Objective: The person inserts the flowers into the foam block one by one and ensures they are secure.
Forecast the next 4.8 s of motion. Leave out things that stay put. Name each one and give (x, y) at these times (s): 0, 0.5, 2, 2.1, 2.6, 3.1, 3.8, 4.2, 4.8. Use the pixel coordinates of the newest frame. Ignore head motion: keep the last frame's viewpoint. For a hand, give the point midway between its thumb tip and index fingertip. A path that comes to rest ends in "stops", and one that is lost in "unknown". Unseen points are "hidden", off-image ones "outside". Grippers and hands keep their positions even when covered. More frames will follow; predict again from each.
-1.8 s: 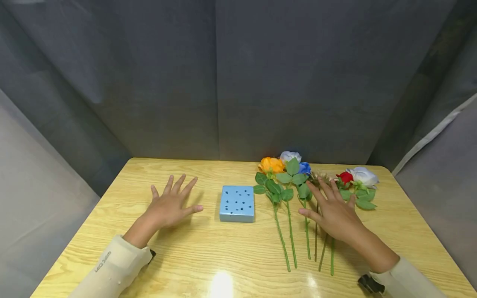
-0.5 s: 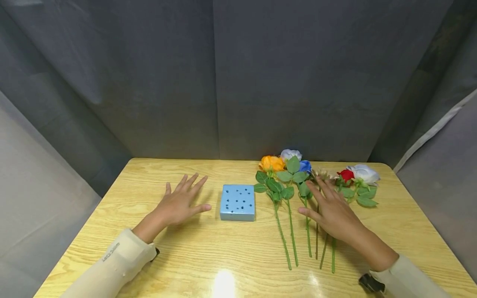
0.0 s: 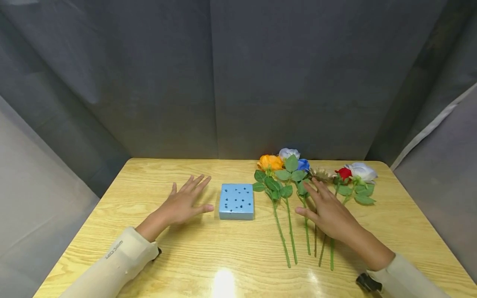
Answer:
right hand: (304, 193) (301, 193) (288, 198) (287, 199) (283, 203) (281, 205) (280, 210) stops

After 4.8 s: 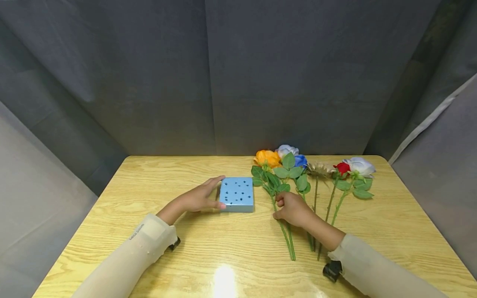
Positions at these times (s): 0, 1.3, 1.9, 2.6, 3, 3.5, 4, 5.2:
orange rose: (271, 190) (266, 186) (266, 184) (264, 179) (263, 178) (260, 172) (256, 161) (251, 130)
pale blue rose: (284, 190) (279, 188) (277, 188) (272, 187) (270, 188) stops
right hand: (280, 206) (275, 200) (273, 204) (271, 203) (270, 201) (267, 202) (263, 201) (253, 179)

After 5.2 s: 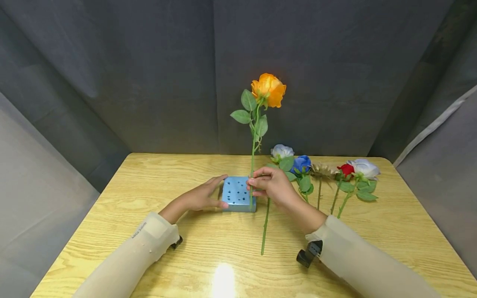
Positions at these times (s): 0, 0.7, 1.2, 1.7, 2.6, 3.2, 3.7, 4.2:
orange rose: (255, 130) (245, 118) (239, 113) (235, 115) (232, 126) stops
right hand: (256, 179) (244, 165) (238, 160) (235, 162) (234, 171) stops

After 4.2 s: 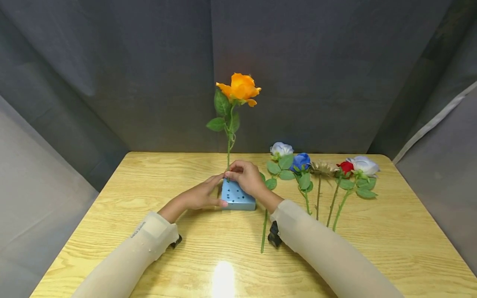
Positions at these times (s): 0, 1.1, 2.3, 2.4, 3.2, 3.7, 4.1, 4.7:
right hand: (233, 173) (236, 171) (261, 174) (264, 174) (279, 190) (277, 201) (273, 208) (270, 210)

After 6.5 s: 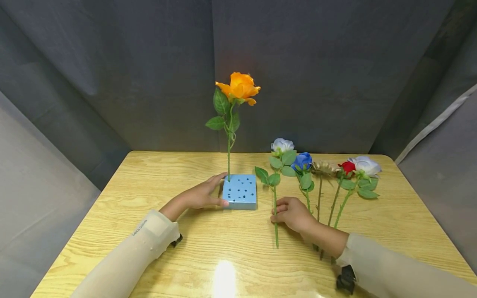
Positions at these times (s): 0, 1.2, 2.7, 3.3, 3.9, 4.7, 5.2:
pale blue rose: (274, 184) (274, 175) (277, 123) (265, 114) (255, 111) (249, 115) (247, 124)
right hand: (280, 209) (277, 210) (273, 179) (262, 167) (251, 163) (246, 164) (245, 170)

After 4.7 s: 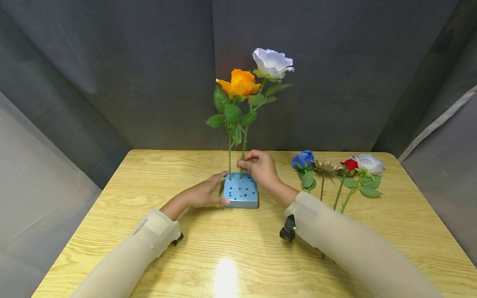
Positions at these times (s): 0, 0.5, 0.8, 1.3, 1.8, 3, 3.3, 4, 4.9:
pale blue rose: (250, 113) (248, 122) (248, 122) (248, 122) (248, 122) (254, 123) stops
right hand: (247, 163) (246, 169) (246, 170) (247, 171) (247, 171) (248, 171) (250, 170) (258, 173) (272, 177)

